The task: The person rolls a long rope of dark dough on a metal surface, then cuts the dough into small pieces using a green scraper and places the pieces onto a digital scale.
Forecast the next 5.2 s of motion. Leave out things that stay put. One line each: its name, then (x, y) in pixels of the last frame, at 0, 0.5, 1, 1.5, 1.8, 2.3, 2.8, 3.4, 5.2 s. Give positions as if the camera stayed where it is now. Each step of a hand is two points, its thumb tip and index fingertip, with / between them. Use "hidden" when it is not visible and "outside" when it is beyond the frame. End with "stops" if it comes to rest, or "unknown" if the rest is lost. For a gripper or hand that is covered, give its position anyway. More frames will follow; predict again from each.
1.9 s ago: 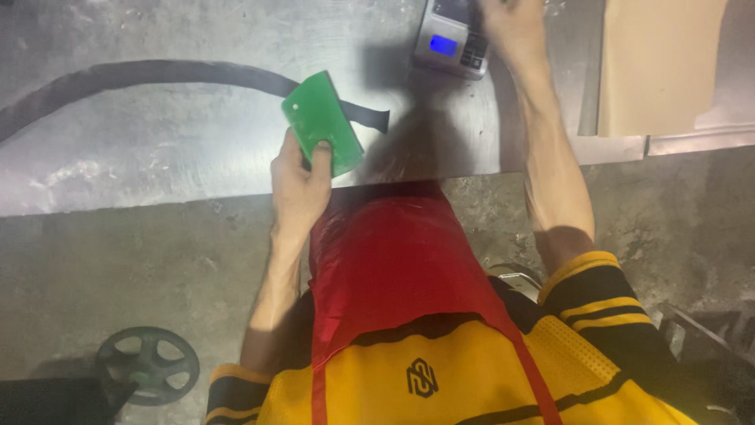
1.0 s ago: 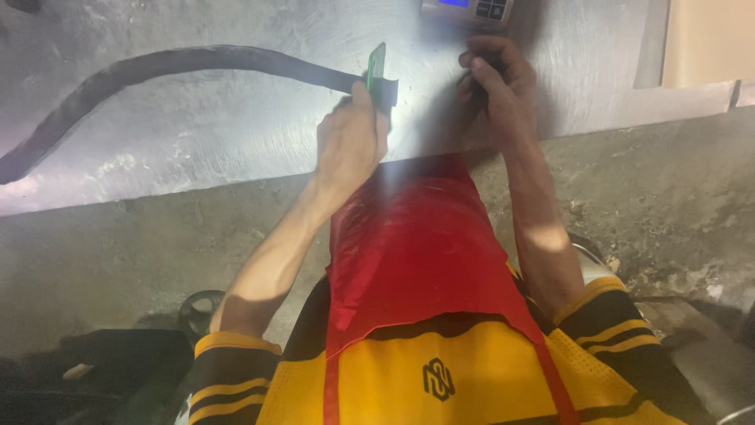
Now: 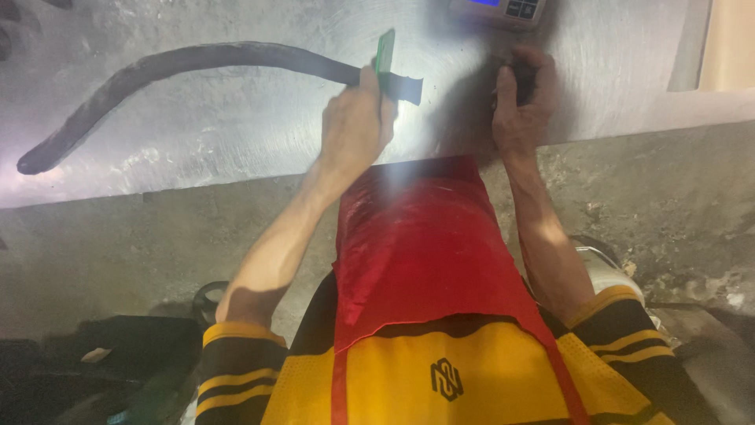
green plastic dough scraper: (385, 61) (366, 61) (350, 46) (366, 38) (338, 46) (344, 26) (335, 46) (316, 43) (236, 67)
handful of dark dough pieces: (519, 80) (527, 79) (533, 82) (536, 87) (537, 88) (544, 90) (553, 90) (557, 93) outside
left hand: (384, 94)/(373, 89) (367, 96)/(353, 94) (348, 84)/(337, 77) (362, 74)/(352, 56) (336, 82)/(326, 73) (343, 70)/(333, 62) (335, 87)/(324, 81) (312, 78)/(303, 70) (233, 84)/(241, 77)
right hand: (506, 69)/(516, 51) (515, 67)/(527, 48) (522, 72)/(535, 53) (525, 70)/(537, 50) (525, 77)/(536, 58) (531, 76)/(544, 57) (538, 75)/(552, 55) (542, 79)/(555, 60) outside

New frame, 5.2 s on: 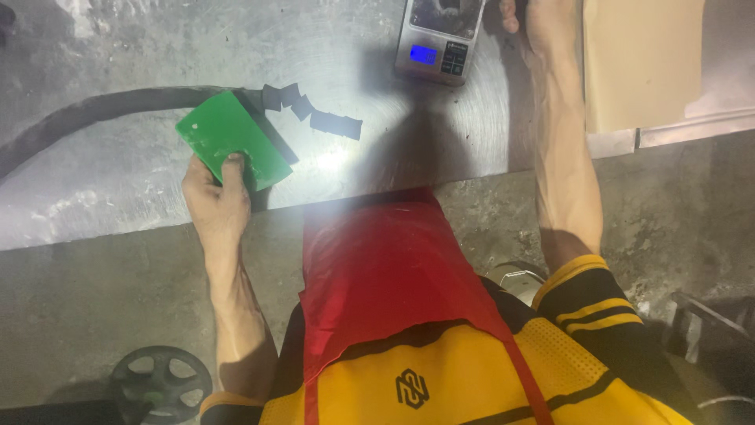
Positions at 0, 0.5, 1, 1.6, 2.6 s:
green plastic dough scraper: (234, 139) (240, 135) (261, 140) (274, 76) (288, 148)
handful of dark dough pieces: (521, 12) hidden hidden (368, 102) (337, 110)
left hand: (232, 155)/(238, 147) (237, 151)/(244, 144) (253, 157)/(255, 142) (270, 112)/(267, 103) (279, 161)/(287, 143)

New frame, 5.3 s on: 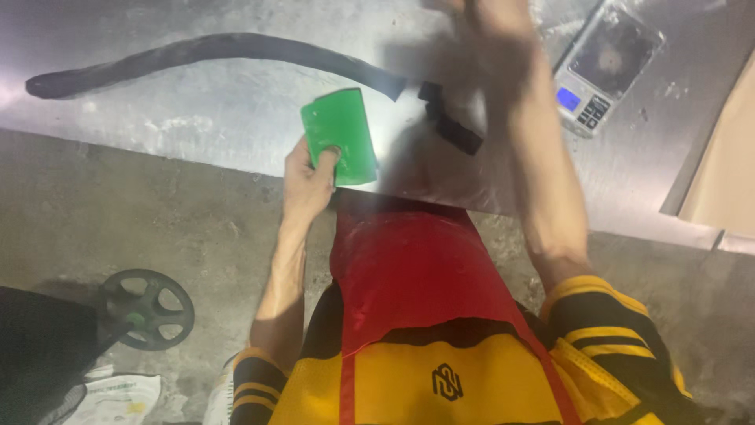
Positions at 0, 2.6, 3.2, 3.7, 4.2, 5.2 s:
green plastic dough scraper: (339, 136) (359, 133) (364, 128) (372, 117) (370, 117) (408, 93)
left hand: (332, 150)/(340, 136) (350, 147)/(355, 134) (354, 143)/(359, 131) (361, 128)/(369, 117) (359, 132)/(364, 119) (403, 130)/(394, 117)

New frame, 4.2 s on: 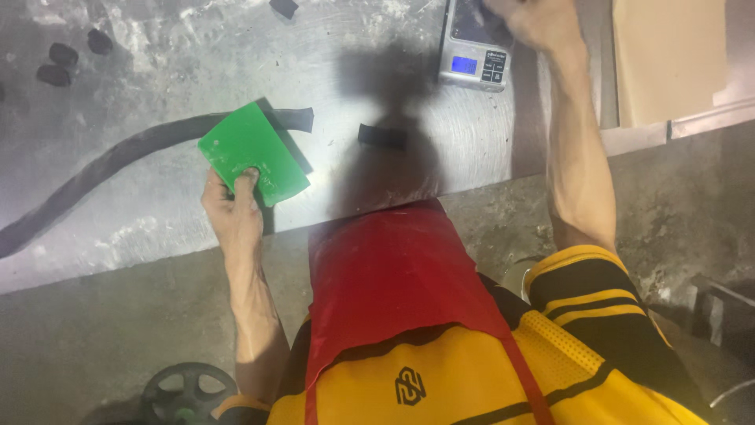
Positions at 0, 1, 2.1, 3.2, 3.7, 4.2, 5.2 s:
green plastic dough scraper: (254, 153) (287, 114) (295, 131) (269, 150) (288, 169) (294, 171) (291, 179)
handful of dark dough pieces: hidden (323, 103) (324, 117) outside outside (483, 3) outside
left hand: (248, 171)/(250, 157) (298, 149)/(285, 140) (292, 166)/(286, 157) (264, 159)/(270, 147) (281, 175)/(286, 156) (288, 180)/(293, 158) (288, 184)/(289, 160)
right hand: (488, 1)/outside (323, 116)/(311, 90) (319, 126)/(311, 108) outside outside (459, 14)/outside (425, 0)/outside

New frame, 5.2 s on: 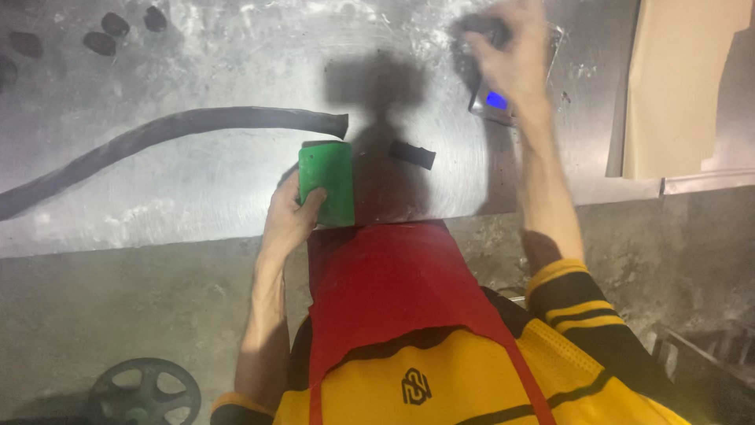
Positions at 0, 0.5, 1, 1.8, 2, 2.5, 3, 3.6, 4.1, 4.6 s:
green plastic dough scraper: (326, 183) (340, 174) (334, 179) (328, 105) (326, 101) (325, 96) (317, 128) (317, 139) (321, 141) (329, 133)
handful of dark dough pieces: (486, 32) (562, 62) (499, 72) (385, 89) (356, 105) (352, 108) (515, 52) (526, 47) (536, 44) (403, 83)
left hand: (322, 187)/(327, 165) (333, 183)/(340, 165) (328, 190)/(333, 177) (332, 130)/(319, 119) (335, 126)/(319, 114) (336, 127)/(320, 104) (311, 135)/(317, 118) (311, 147)/(316, 139) (315, 149)/(320, 141) (331, 151)/(332, 143)
right hand: (472, 41)/(480, 21) (572, 43)/(558, 63) (545, 35)/(539, 45) (381, 99)/(375, 92) (350, 118)/(346, 108) (348, 121)/(341, 106) (506, 56)/(508, 31) unknown

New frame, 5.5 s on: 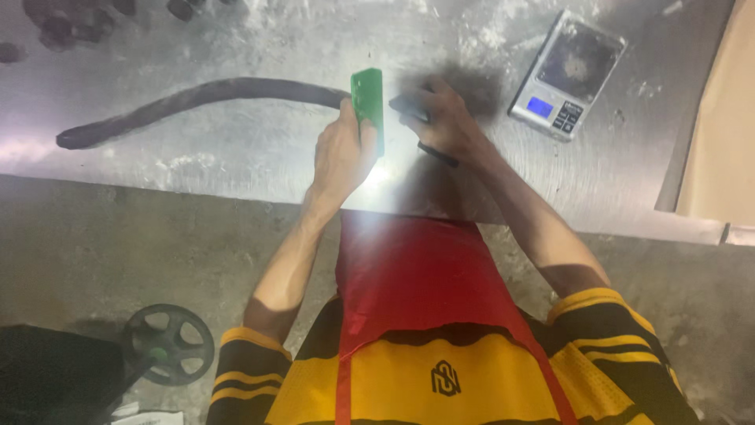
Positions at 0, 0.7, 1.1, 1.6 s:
green plastic dough scraper: (368, 109) (384, 87) (351, 106) (346, 120)
handful of dark dough pieces: (412, 106) (432, 96) (596, 73) (626, 81)
left hand: (369, 122)/(359, 114) (378, 92)/(373, 79) (344, 112)/(353, 100) (340, 128)/(347, 124)
right hand: (407, 123)/(400, 105) (423, 106)/(423, 87) (577, 81)/(593, 56) (642, 54)/(631, 53)

